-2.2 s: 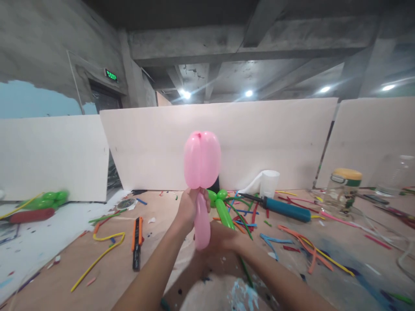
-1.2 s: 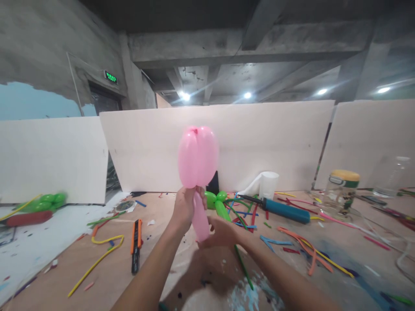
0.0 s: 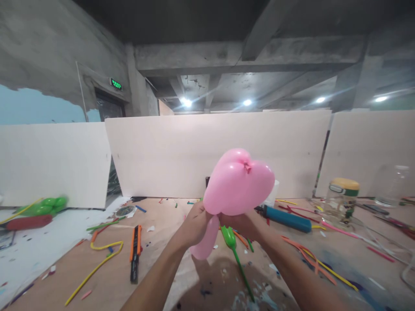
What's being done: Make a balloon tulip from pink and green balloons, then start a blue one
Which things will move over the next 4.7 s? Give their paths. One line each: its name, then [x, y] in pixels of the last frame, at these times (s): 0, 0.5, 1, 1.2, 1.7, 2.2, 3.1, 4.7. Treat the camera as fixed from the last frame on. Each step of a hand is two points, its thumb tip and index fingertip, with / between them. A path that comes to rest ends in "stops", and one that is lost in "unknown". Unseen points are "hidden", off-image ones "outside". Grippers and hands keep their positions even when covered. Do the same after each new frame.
pink balloon tulip bud: [235, 184] [234, 183] [236, 191] [230, 189] [226, 189] [225, 188] [195, 172] [194, 158]
green balloon stem with leaves: [228, 236] [228, 236] [228, 236] [228, 236] [228, 236] [228, 236] [233, 176] [189, 207]
left hand: [221, 204]/[225, 221] [221, 203]/[221, 215] [213, 209]/[219, 208] [211, 207]/[216, 211] [209, 205]/[215, 205] [210, 206]/[212, 211] [201, 193]/[204, 200] [201, 205]/[204, 204]
right hand: [219, 217]/[225, 219] [216, 214]/[221, 220] [212, 209]/[211, 212] [215, 210]/[216, 215] [213, 210]/[214, 216] [214, 208]/[216, 212] [229, 201]/[229, 193] [198, 231]/[201, 228]

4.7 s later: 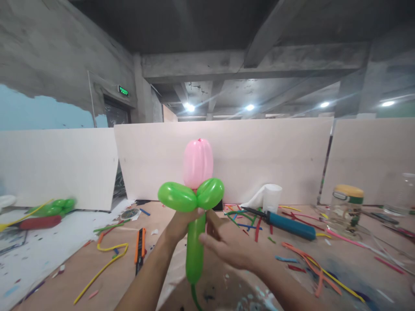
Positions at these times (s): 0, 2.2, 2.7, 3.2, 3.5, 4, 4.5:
pink balloon tulip bud: [198, 163] [226, 171] [219, 167] [206, 161] [200, 158] [188, 156] [218, 167]
green balloon stem with leaves: [194, 210] [214, 227] [210, 223] [211, 220] [201, 212] [195, 209] [207, 216]
left hand: [205, 208]/[208, 208] [224, 241]/[209, 243] [223, 238]/[205, 240] [211, 215]/[214, 216] [206, 218]/[212, 215] [202, 212]/[209, 215] [212, 223]/[226, 226]

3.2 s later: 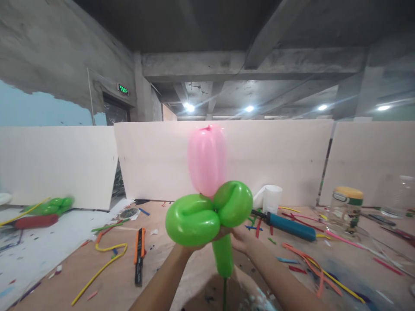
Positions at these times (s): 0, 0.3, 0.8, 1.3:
pink balloon tulip bud: [207, 161] [202, 158] [190, 155] [221, 166]
green balloon stem with leaves: [213, 220] [204, 212] [198, 209] [210, 217]
left hand: [214, 215]/[216, 216] [210, 218]/[215, 216] [206, 212]/[212, 215] [216, 223]/[230, 227]
right hand: [218, 213]/[212, 221] [221, 213]/[220, 223] [214, 216]/[218, 222] [223, 218]/[228, 226]

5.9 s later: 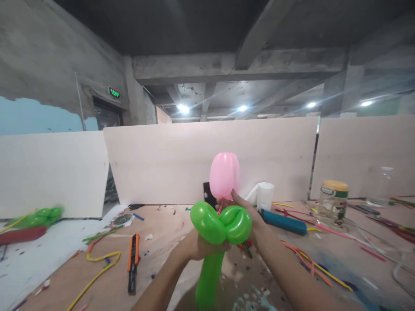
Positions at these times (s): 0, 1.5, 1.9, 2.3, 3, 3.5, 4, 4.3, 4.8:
pink balloon tulip bud: [224, 176] [245, 163] [229, 172] [234, 177] [219, 190] [232, 178] [237, 171] [237, 169] [226, 183]
green balloon stem with leaves: [219, 233] [201, 208] [212, 216] [214, 224] [213, 234] [213, 231] [205, 210] [199, 211] [212, 243]
left hand: [228, 246]/[218, 249] [208, 214]/[208, 206] [218, 225]/[222, 206] [215, 220]/[208, 191] [213, 219]/[210, 192] [209, 242]/[204, 217] [201, 206]/[206, 206] [193, 204]/[205, 217] [206, 224]/[219, 217]
right hand: [230, 188]/[223, 199] [235, 194]/[236, 202] [216, 202]/[219, 195] [220, 205]/[217, 199] [215, 218]/[215, 215] [225, 198]/[225, 202] [230, 195]/[236, 203] [229, 194]/[233, 205] [225, 217]/[216, 210]

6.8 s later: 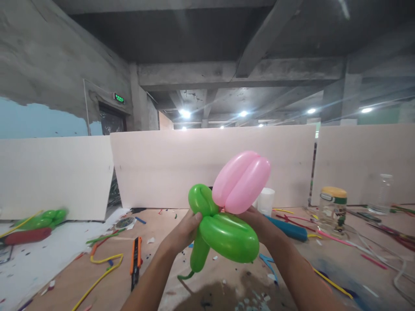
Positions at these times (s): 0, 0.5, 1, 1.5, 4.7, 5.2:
pink balloon tulip bud: [241, 182] [239, 179] [232, 183] [222, 180] hidden [234, 195]
green balloon stem with leaves: [213, 228] [217, 215] [192, 206] [204, 216] [215, 240] [217, 227]
left hand: [201, 212]/[217, 205] [215, 216]/[212, 203] [200, 208]/[195, 206] [199, 212]/[198, 214] [218, 230]/[222, 217] [205, 224]/[207, 213]
right hand: [225, 210]/[214, 199] [230, 210]/[220, 198] [219, 209]/[222, 211] [220, 205]/[217, 205] unknown

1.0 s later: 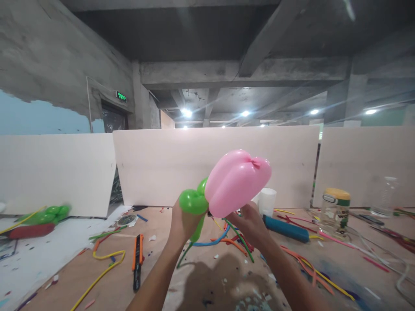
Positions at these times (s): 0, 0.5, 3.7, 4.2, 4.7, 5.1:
pink balloon tulip bud: [236, 182] [226, 180] hidden [238, 194] [258, 185] [252, 194]
green balloon stem with leaves: [195, 205] [207, 215] [218, 238] [221, 226] [222, 217] [223, 221]
left hand: [203, 207]/[198, 205] [202, 211]/[201, 213] [222, 229]/[226, 216] [209, 223]/[210, 212] [211, 218]/[207, 208] [213, 213]/[211, 213]

